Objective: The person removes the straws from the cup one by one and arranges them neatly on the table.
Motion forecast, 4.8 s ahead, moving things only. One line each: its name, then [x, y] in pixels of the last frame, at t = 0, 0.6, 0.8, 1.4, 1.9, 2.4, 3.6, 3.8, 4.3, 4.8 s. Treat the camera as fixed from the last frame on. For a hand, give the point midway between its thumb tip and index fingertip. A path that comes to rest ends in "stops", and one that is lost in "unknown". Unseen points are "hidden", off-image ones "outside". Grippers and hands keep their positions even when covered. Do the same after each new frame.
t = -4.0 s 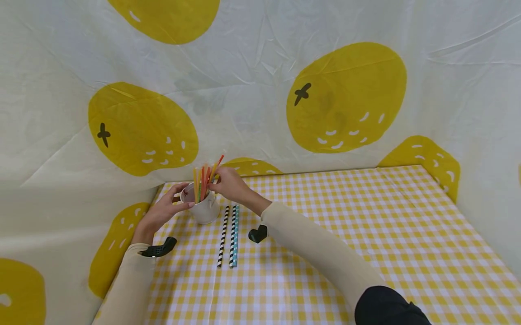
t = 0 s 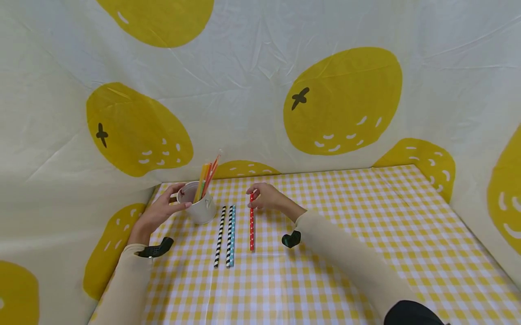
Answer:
red patterned paper straw: [252, 222] [250, 232] stops
right hand: [252, 201] [251, 214] [250, 214] [238, 215] [238, 219] [243, 220] [243, 215] [238, 208] [222, 185] [215, 181]

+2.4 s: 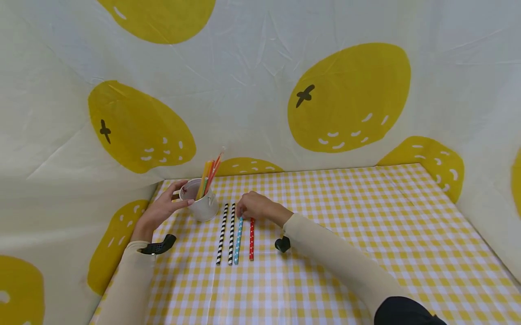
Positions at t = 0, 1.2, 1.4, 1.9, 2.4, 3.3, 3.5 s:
right hand: [245, 218] [245, 213] [240, 206] [225, 183] [217, 179] [215, 178] [220, 172]

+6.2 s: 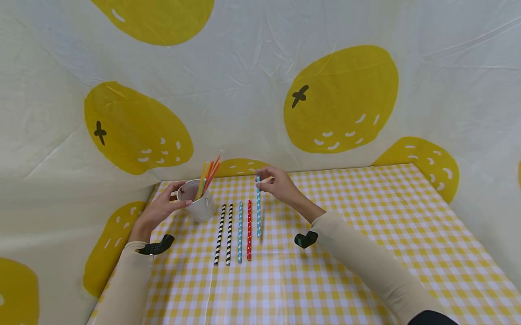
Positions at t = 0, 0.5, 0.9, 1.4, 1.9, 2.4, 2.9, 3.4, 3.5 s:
blue patterned paper straw: [258, 207] [259, 220] [260, 225] stops
right hand: [260, 181] [260, 197] [261, 202] [259, 208] [259, 208] [259, 208] [259, 205] [245, 190] [240, 189]

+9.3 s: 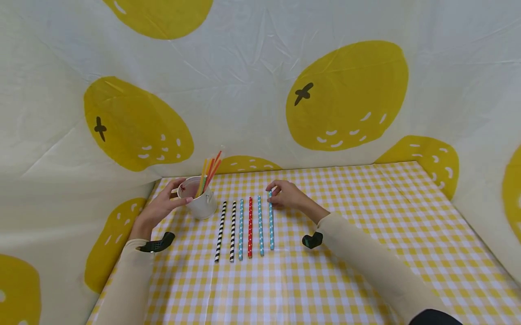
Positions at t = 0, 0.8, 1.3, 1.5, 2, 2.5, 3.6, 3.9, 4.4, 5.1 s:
right hand: [272, 197] [270, 204] [270, 200] [269, 197] [255, 189] [240, 187] [211, 180] [210, 180] [213, 178] [209, 187]

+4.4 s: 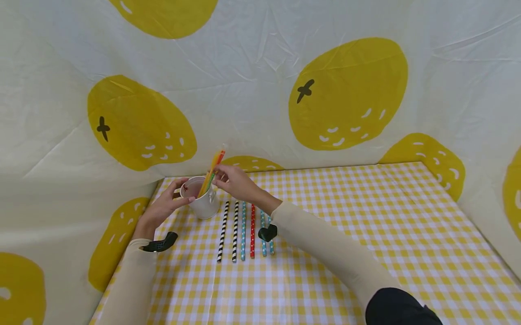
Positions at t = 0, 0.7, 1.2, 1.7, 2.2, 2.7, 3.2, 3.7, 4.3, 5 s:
green patterned paper straw: [208, 185] [206, 187] [207, 185] [214, 175] [231, 163] [251, 163] [271, 182] [283, 199] [281, 218] [281, 223]
right hand: [215, 178] [211, 186] [211, 185] [223, 169] [241, 155] [262, 149] [277, 163] [285, 176] [280, 194] [279, 206]

